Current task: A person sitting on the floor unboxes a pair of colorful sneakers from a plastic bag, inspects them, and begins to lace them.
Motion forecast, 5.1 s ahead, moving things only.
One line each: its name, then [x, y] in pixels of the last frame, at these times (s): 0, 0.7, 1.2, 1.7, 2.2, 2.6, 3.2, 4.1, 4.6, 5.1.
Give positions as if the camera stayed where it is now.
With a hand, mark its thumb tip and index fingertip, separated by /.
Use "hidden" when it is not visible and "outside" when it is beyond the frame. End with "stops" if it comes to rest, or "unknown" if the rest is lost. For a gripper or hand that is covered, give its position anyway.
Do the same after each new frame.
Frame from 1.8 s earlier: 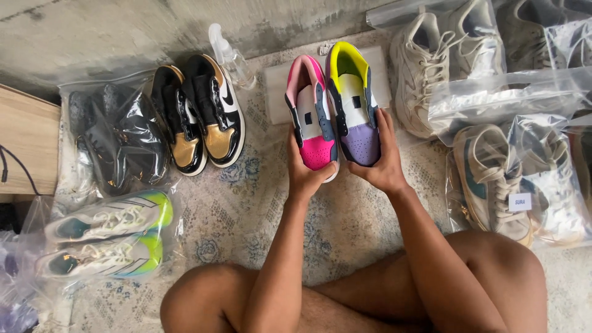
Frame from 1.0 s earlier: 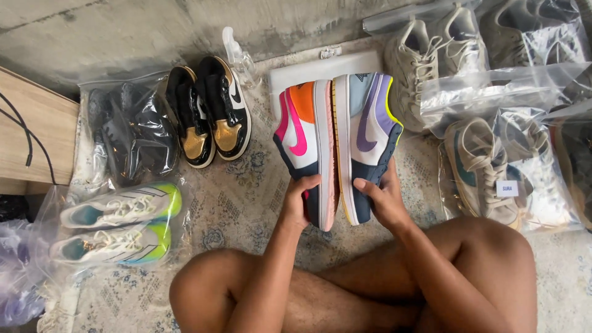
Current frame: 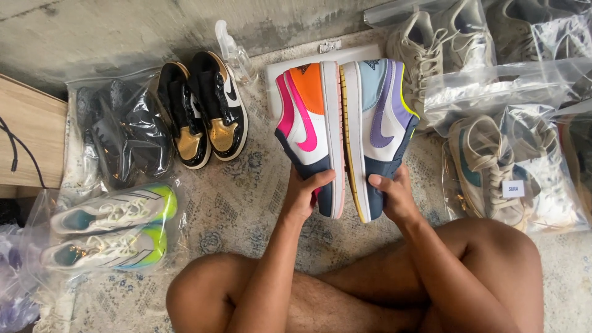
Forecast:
pink and orange sneaker: [313, 134] [322, 140] [307, 134] [297, 130] [312, 134] [314, 135] [312, 133] [314, 153] [286, 137] [335, 145]
purple and neon yellow sneaker: [376, 135] [384, 127] [363, 131] [353, 135] [369, 131] [373, 129] [373, 130] [351, 148] [348, 148] [362, 182]
left hand: [338, 175]/[318, 147] [351, 182]/[328, 148] [333, 163]/[315, 143] [325, 160]/[309, 143] [340, 169]/[320, 143] [346, 174]/[323, 144] [347, 169]/[312, 136] [336, 171]/[294, 152] [309, 152]/[279, 141] [334, 174]/[335, 158]
right hand: [368, 178]/[372, 157] [379, 166]/[380, 148] [357, 172]/[361, 153] [354, 175]/[358, 152] [368, 168]/[369, 149] [373, 168]/[372, 150] [364, 168]/[372, 145] [339, 177]/[373, 139] [338, 165]/[358, 130] [360, 183]/[367, 124]

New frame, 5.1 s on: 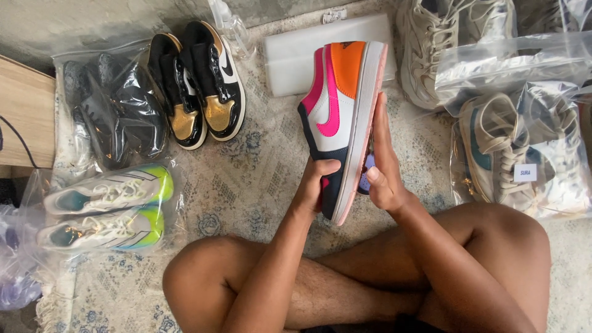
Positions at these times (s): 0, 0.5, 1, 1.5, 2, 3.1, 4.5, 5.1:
pink and orange sneaker: [340, 125] [358, 133] [328, 112] [352, 122] [357, 120] [313, 153] [308, 157] [313, 165]
left hand: [339, 156]/[339, 139] [337, 158]/[348, 152] [358, 157]/[306, 109] [344, 154]/[311, 120] [332, 148]/[316, 127] [309, 134]/[298, 128] [312, 143]/[303, 140] [312, 163]/[304, 143]
right hand: [368, 167]/[377, 101] [380, 159]/[398, 93] [326, 195]/[356, 110] [374, 146]/[361, 121] [390, 125]/[374, 106] [341, 167]/[331, 135] [348, 164]/[324, 141] [361, 157]/[338, 151]

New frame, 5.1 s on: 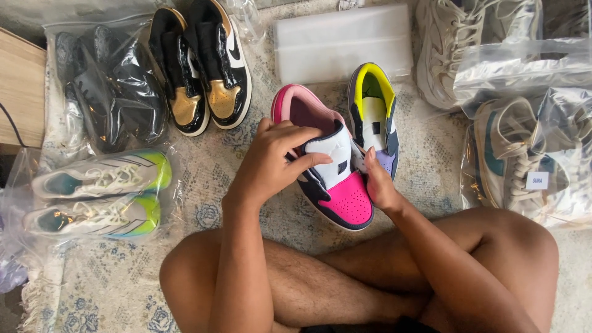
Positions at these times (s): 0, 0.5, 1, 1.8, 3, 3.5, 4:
pink and orange sneaker: [326, 159] [342, 138] [335, 132] [281, 118] [187, 185] [191, 188] [191, 192]
left hand: [331, 161]/[323, 138] [341, 131]/[303, 88] [351, 127]/[300, 93] [272, 118]/[271, 109] [207, 180]/[163, 163] [205, 185]/[169, 170] [216, 182]/[177, 161]
right hand: [374, 152]/[349, 145] [375, 152]/[360, 125] [350, 163]/[358, 122] [321, 202]/[320, 159] [318, 200]/[308, 176] [318, 199]/[308, 173] [368, 144]/[398, 114]

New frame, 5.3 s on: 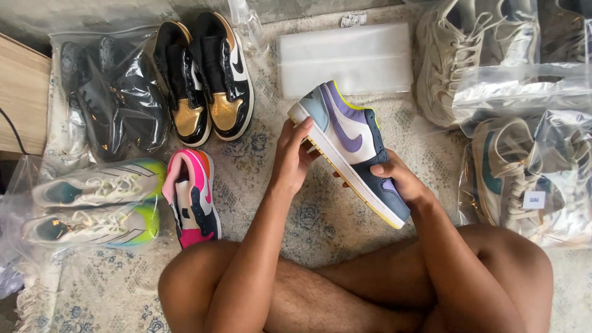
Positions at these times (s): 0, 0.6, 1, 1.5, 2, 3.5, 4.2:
purple and neon yellow sneaker: [352, 151] [336, 118] [369, 134] [353, 123] [320, 165] [341, 172] [343, 172]
left hand: [310, 119]/[305, 114] [291, 116]/[275, 102] [336, 171]/[325, 120] [312, 140]/[276, 86] [296, 122]/[285, 101] [336, 155]/[339, 150] [341, 151]/[339, 146]
right hand: [376, 172]/[356, 153] [403, 133]/[387, 109] [435, 123]/[426, 102] [420, 154]/[407, 107] [370, 168]/[348, 134] [348, 168]/[357, 148] [356, 147]/[366, 148]

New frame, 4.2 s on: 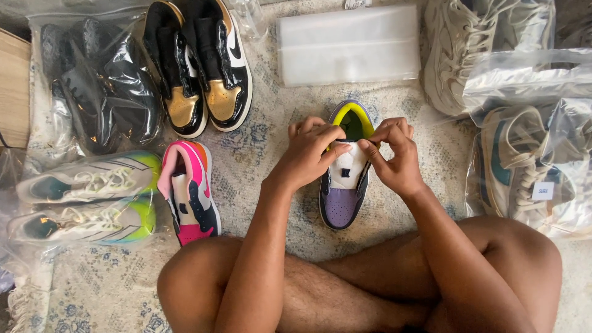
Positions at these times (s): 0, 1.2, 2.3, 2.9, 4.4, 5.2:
left hand: [344, 145]/[342, 141] [347, 142]/[340, 139] [348, 163]/[335, 151] [345, 144]/[339, 151] [346, 176]/[332, 146] [345, 142]/[330, 154]
right hand: [360, 142]/[371, 143] [356, 149]/[360, 139] [354, 160]/[364, 156] [352, 162]/[366, 159] [351, 176]/[362, 157] [357, 151]/[370, 163]

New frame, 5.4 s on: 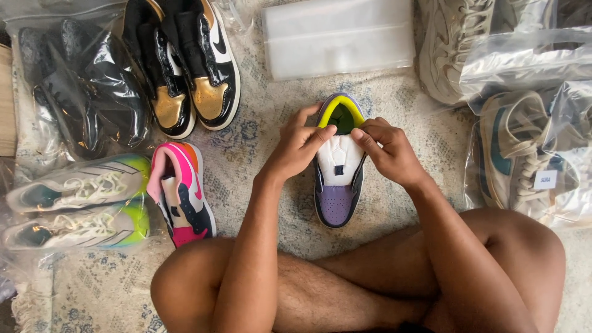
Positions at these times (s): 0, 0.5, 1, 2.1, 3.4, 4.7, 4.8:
black shoelace: hidden hidden [341, 168] hidden [345, 148] [426, 153] [426, 153]
left hand: [333, 131]/[327, 145] [337, 168]/[326, 149] [340, 216]/[340, 148] [343, 161]/[337, 175] [338, 149]/[331, 150] [323, 193]/[327, 159] [326, 192]/[323, 159]
right hand: [353, 132]/[362, 155] [353, 144]/[358, 158] [358, 204]/[358, 207] [350, 201]/[346, 199] [349, 192]/[368, 183] [364, 193]/[350, 140] [351, 187]/[350, 150]

